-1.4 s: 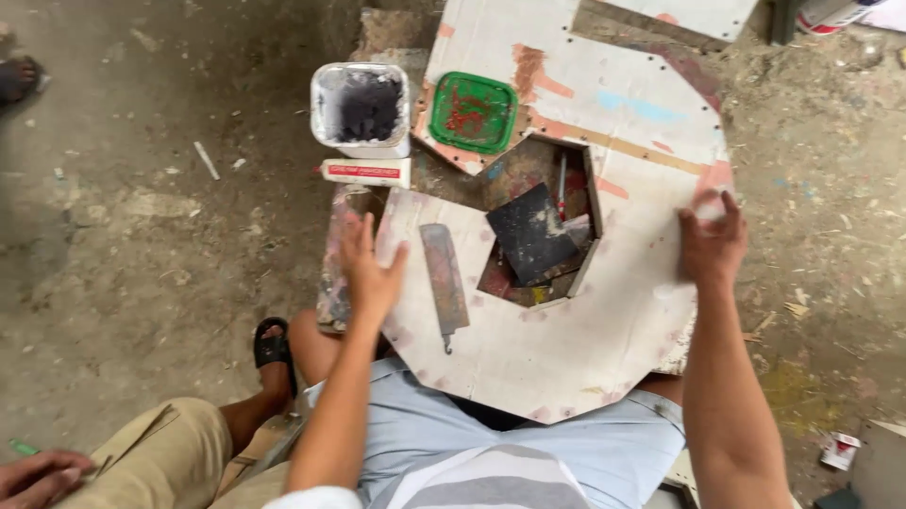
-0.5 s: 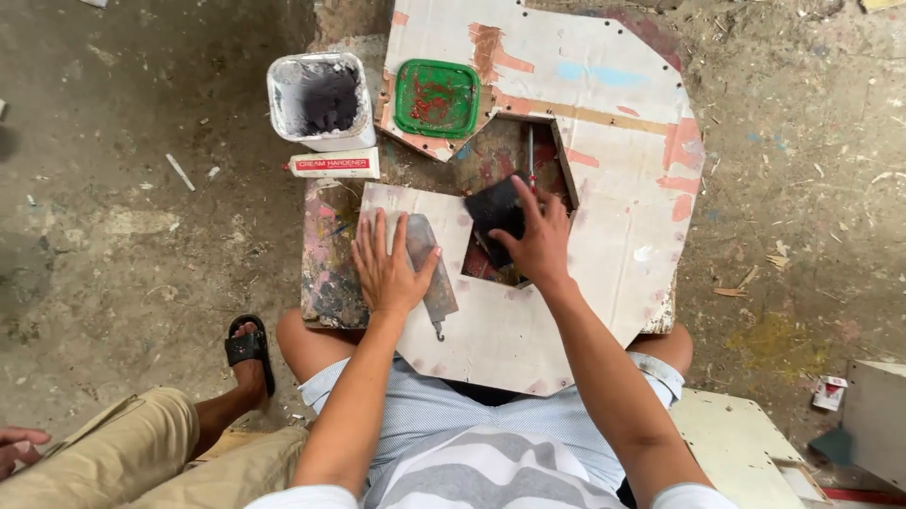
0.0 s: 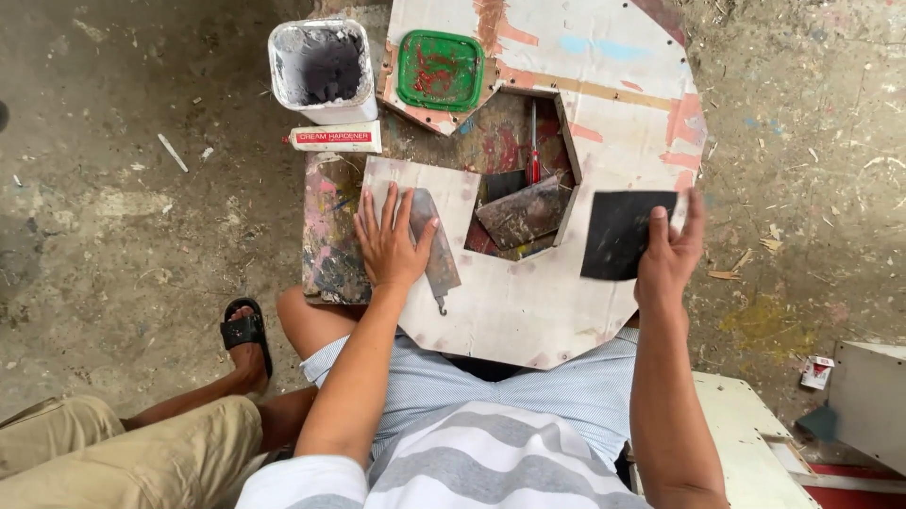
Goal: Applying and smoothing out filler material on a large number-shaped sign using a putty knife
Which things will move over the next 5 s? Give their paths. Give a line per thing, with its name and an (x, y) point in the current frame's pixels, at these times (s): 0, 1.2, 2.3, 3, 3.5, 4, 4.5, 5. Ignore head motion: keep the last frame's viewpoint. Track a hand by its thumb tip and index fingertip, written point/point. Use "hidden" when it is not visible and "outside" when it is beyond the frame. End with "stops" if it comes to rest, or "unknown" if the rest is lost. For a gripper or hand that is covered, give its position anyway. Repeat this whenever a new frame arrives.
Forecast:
long narrow putty knife blade with hook: (436, 254) (422, 224) (375, 184) (458, 218) (511, 270) (500, 258) (498, 245) (502, 251)
wide rectangular metal scraper: (522, 213) (515, 220) (649, 287) (603, 236) (597, 240) (567, 259) (559, 287) (598, 258)
black square sheet with pale smudges: (626, 235) (472, 325) stops
left hand: (437, 221)/(409, 191) (447, 228)/(401, 195) (331, 163)/(329, 165) (398, 211)/(421, 218) (478, 229)/(489, 244) (471, 216)/(473, 234) (469, 203)/(473, 224) (467, 199)/(474, 223)
right hand: (656, 211)/(697, 193) (543, 208)/(562, 175) (660, 272)/(661, 278) (631, 243)/(630, 227) (616, 260)/(619, 246) (569, 269)/(561, 249) (560, 293)/(546, 290) (618, 247)/(579, 262)

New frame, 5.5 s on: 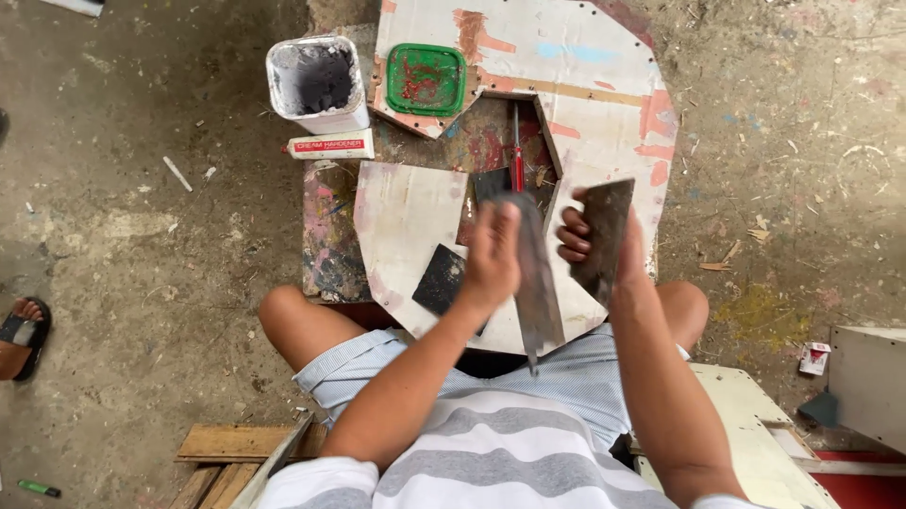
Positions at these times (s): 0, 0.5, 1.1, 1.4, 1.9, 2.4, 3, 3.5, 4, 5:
long narrow putty knife blade with hook: (534, 276) (543, 260) (552, 258) (527, 231) (478, 208) (507, 240) (533, 221) (507, 234) (500, 232) (505, 237)
wide rectangular metal scraper: (603, 238) (567, 294) (577, 289) (582, 287) (561, 300) (548, 309) (562, 294) (542, 295) stops
left hand: (499, 211)/(510, 231) (516, 197)/(525, 219) (515, 193)/(530, 214) (496, 165)/(511, 187) (461, 158)/(464, 178) (379, 243)/(399, 253) (363, 472)/(364, 453) (366, 490)/(379, 457) outside (608, 483)/(578, 467)
right hand: (597, 208)/(573, 202) (556, 229)/(521, 227) (552, 221)/(529, 217) (581, 220)/(547, 245) (529, 250)/(533, 270) (506, 266)/(502, 280) (532, 246)/(537, 266) (509, 247)/(507, 264) (502, 253)/(517, 273) (503, 249)/(504, 270)

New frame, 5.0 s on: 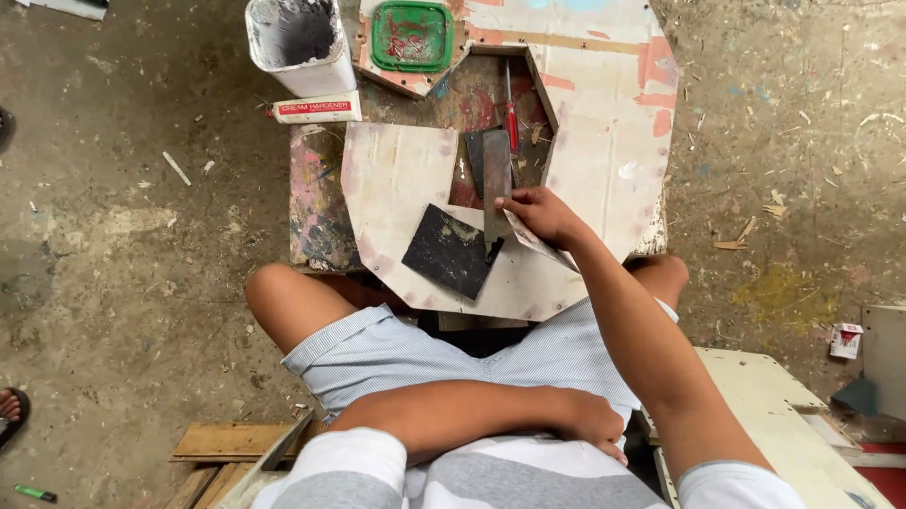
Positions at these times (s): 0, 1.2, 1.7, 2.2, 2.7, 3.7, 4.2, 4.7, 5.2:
long narrow putty knife blade with hook: (497, 185) (500, 167) (615, 126) (568, 122) (510, 112) (456, 115) (449, 112) (456, 109) (442, 129)
wide rectangular metal scraper: (538, 240) (539, 261) (534, 205) (482, 155) (466, 162) (452, 166) (458, 173) (450, 163) (454, 179)
left hand: (620, 451)/(586, 436) (497, 186)/(510, 199) (533, 227)/(537, 241) (465, 152)/(468, 139) (412, 135)/(452, 130) (415, 125)/(468, 125) (420, 139)/(463, 136) (430, 120)/(473, 114) (426, 105)/(462, 84)
right hand: (495, 198)/(498, 222) (505, 199)/(513, 227) (582, 147)/(597, 146) (580, 141)/(568, 123) (497, 131)/(518, 132) (452, 139)/(466, 103) (457, 131)/(468, 94) (457, 126)/(470, 89) (459, 150)/(464, 112)

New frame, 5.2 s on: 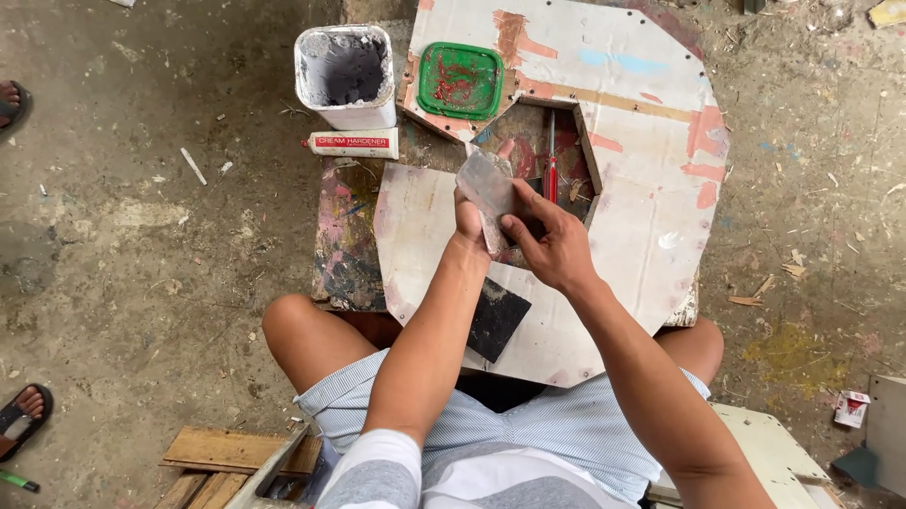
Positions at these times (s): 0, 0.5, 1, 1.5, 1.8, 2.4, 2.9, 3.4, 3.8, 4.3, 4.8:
long narrow putty knife blade with hook: (491, 194) (518, 224) (518, 208) (592, 214) (595, 195) (608, 161) (580, 161) (580, 170) (560, 181) (538, 177) (506, 200)
wide rectangular metal scraper: (491, 235) (468, 166) (481, 169) (480, 154) (520, 181) (526, 211) (533, 241) (518, 241) (518, 239) (515, 263) (506, 273)
left hand: (472, 159)/(511, 139) (422, 130)/(473, 128) (451, 152)/(466, 126) (438, 141)/(437, 130) (497, 184)/(477, 186) (517, 225)/(530, 200) (426, 231)/(536, 208) (511, 214)/(538, 193) (514, 216)/(539, 206) (514, 199)/(556, 200) (498, 190)/(547, 179)
right hand: (506, 218)/(516, 178) (514, 259)/(517, 218) (529, 230)/(550, 186) (584, 231)/(590, 207) (590, 205)/(598, 195) (594, 177)/(623, 166) (568, 191)/(596, 171) (570, 191)/(602, 154) (550, 216)/(563, 165) (525, 204)/(562, 157) (505, 231)/(526, 173)

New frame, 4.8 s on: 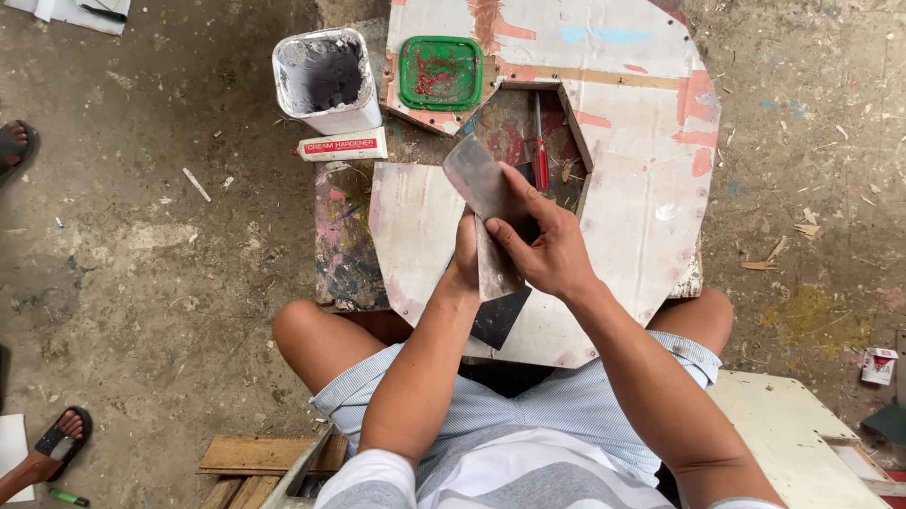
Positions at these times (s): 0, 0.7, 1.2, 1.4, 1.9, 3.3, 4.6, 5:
long narrow putty knife blade with hook: (490, 191) (484, 213) (516, 170) (482, 217) (469, 242) (496, 212) (591, 181) (577, 208)
wide rectangular metal scraper: (498, 263) (496, 257) (508, 252) (495, 256) (489, 207) (450, 165) (515, 284) (502, 233)
left hand: (483, 182)/(531, 166) (484, 173)/(530, 165) (481, 185)/(526, 183) (472, 179)/(515, 179) (462, 166)/(503, 172) (395, 150)/(455, 126) (547, 233)/(514, 277) (502, 208)/(473, 260)
right hand: (492, 222)/(507, 162) (498, 246)/(494, 187) (511, 227)/(515, 167) (500, 245)/(504, 186) (492, 258)/(491, 198) (504, 252)/(516, 195) (587, 191)/(618, 161) (597, 228)/(612, 201)

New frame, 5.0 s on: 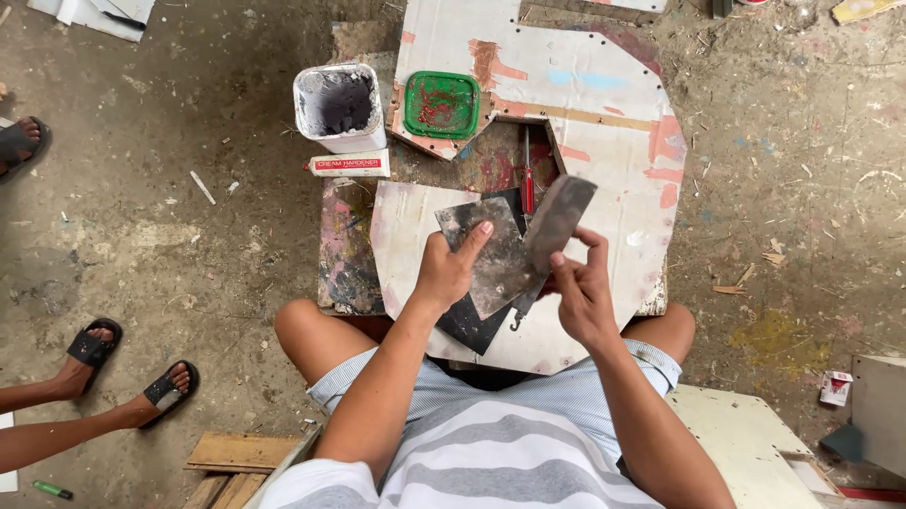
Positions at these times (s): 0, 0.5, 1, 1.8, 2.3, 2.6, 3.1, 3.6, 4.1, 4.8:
long narrow putty knife blade with hook: (553, 236) (558, 273) (544, 281) (622, 248) (586, 213) (565, 230) (540, 291) (504, 329) (472, 317) (495, 266)
wide rectangular metal scraper: (488, 254) (478, 257) (467, 276) (483, 255) (508, 252) (499, 250) (496, 243) (507, 263) (501, 250) (614, 240)
left hand: (489, 233)/(462, 276) (471, 243)/(467, 277) (459, 258)/(454, 284) (479, 240)/(482, 239) (508, 244)/(501, 273) (502, 237)/(493, 270) (496, 233)/(497, 247) (507, 258)/(488, 293) (502, 252)/(464, 280) (511, 267)/(502, 222)
right hand: (569, 255)/(583, 232) (589, 276)/(582, 270) (550, 293)/(548, 262) (641, 259)/(618, 243) (585, 242)/(588, 224) (569, 252)/(564, 227) (553, 251)/(531, 226) (537, 248)/(537, 247) (658, 239)/(677, 210) (620, 257)/(668, 199)

